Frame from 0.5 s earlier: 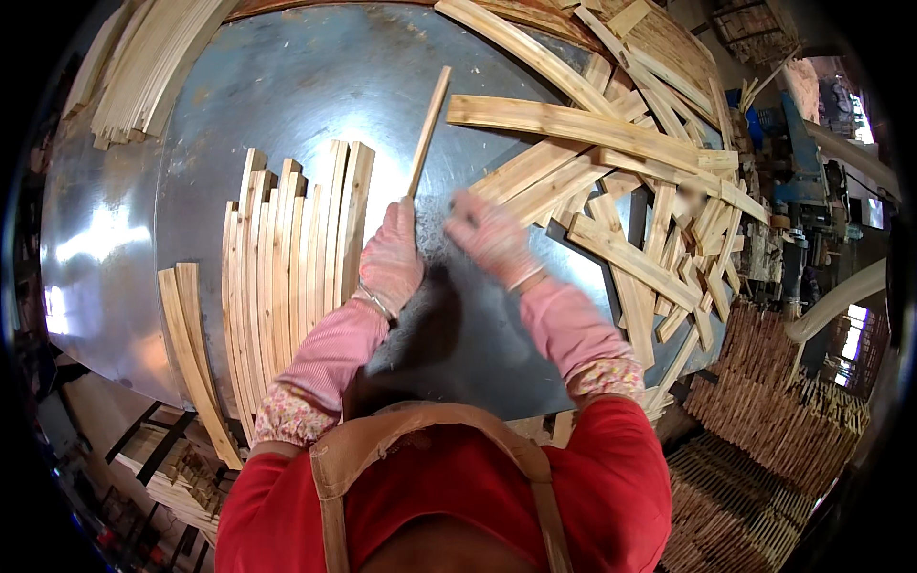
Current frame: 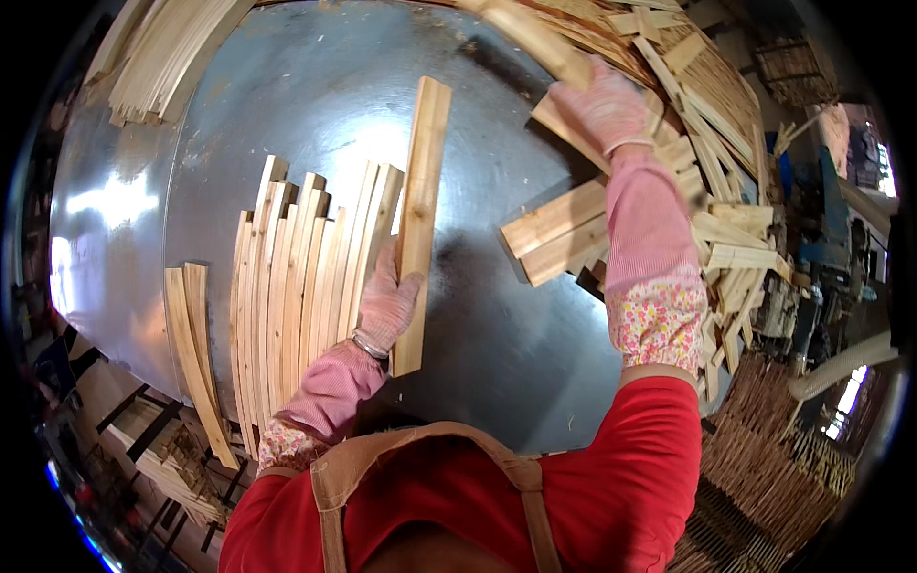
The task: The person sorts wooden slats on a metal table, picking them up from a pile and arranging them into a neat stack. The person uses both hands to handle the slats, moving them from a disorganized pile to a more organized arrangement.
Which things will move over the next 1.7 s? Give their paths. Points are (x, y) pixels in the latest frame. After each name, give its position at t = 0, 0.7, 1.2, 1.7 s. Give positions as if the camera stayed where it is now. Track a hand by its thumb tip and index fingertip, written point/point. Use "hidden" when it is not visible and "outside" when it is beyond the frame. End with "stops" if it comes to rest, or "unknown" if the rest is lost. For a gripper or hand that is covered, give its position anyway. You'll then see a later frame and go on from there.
long wooden slat: (418, 222) (426, 237) (358, 314) (198, 343)
pair of wooden slats: (573, 74) (588, 227) (526, 295) (383, 329)
left hand: (415, 278)/(393, 242) (415, 279)/(397, 242) (344, 363)/(334, 318) (193, 373)/(185, 360)
right hand: (558, 99)/(588, 68) (573, 261)/(622, 230) (525, 290)/(507, 284) (373, 356)/(402, 312)

